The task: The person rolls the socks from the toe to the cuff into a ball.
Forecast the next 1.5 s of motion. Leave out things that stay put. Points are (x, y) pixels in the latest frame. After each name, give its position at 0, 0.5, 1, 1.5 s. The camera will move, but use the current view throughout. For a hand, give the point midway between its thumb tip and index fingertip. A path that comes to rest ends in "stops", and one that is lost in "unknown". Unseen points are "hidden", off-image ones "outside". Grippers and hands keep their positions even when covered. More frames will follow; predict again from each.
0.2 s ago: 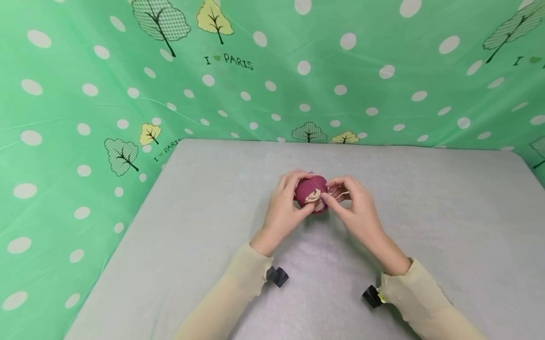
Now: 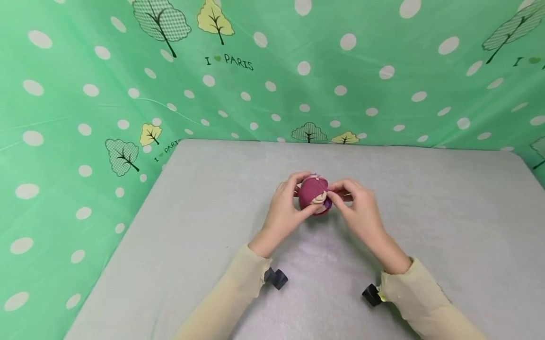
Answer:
maroon rolled sock ball: (313, 195) (306, 193) (325, 200) (322, 196)
left hand: (314, 189) (303, 185) (310, 189) (315, 183)
right hand: (326, 192) (324, 204) (342, 186) (321, 195)

